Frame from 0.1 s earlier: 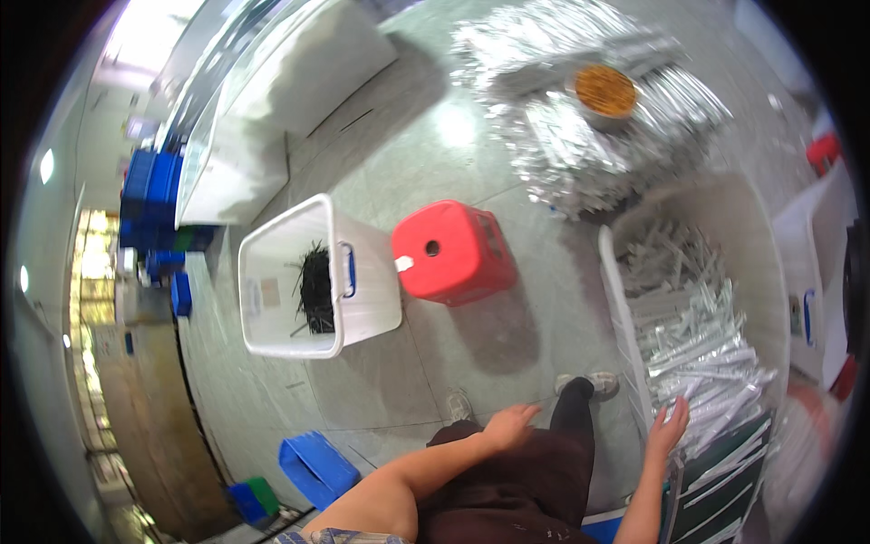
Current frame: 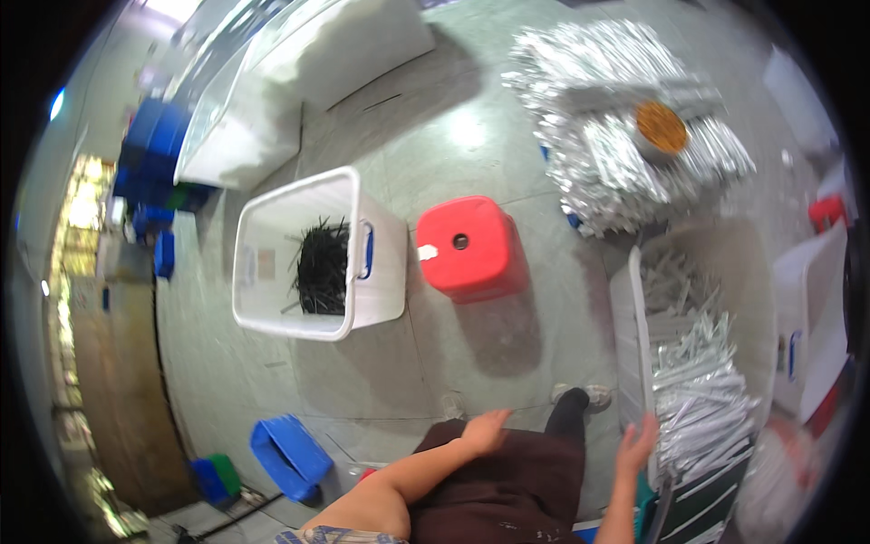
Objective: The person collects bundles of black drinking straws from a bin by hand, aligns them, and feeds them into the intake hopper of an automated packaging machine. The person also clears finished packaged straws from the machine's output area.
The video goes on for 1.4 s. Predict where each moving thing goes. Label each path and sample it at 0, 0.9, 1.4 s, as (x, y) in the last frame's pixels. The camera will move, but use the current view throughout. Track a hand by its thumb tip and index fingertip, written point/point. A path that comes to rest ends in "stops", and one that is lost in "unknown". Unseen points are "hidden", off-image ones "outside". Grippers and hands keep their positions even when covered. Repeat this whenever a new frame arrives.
large white plastic bin: (319, 256) (316, 266) (293, 265)
left hand: (506, 433)/(510, 412) (302, 328)/(286, 352) (293, 337)/(275, 346)
right hand: (631, 428)/(646, 415) (345, 313)/(354, 304) (307, 270)/(304, 255)

